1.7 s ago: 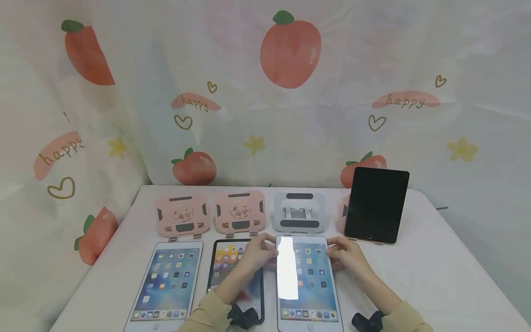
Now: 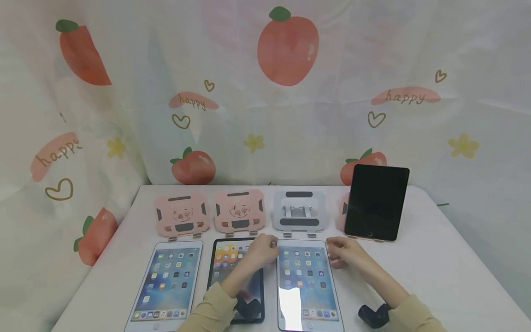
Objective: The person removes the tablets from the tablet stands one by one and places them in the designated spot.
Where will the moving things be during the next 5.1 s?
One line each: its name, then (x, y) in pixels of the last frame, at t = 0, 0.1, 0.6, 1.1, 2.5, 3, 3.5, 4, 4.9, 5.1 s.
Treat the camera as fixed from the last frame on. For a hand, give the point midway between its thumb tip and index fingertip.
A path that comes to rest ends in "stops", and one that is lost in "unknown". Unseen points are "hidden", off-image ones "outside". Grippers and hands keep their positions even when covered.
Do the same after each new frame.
left hand: (288, 244) (289, 242) (302, 236) (313, 228) (344, 198) (355, 184) (360, 177) (362, 174) (366, 176) (368, 176)
right hand: (337, 244) (339, 244) (352, 236) (373, 231) (411, 198) (418, 185) (416, 178) (416, 178) (422, 181) (426, 180)

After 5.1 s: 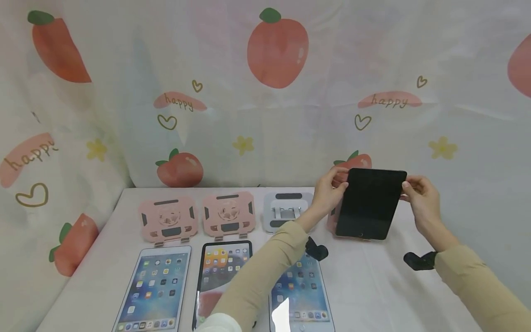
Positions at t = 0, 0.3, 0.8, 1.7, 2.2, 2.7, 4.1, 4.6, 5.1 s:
black tablet with dark screen: (370, 204) (373, 208) (376, 221) (377, 253) (377, 266) (377, 276) (375, 285) stops
left hand: (357, 177) (360, 180) (361, 190) (356, 218) (354, 231) (351, 241) (347, 251) stops
right hand: (410, 181) (413, 183) (413, 192) (407, 218) (401, 230) (398, 239) (394, 248) stops

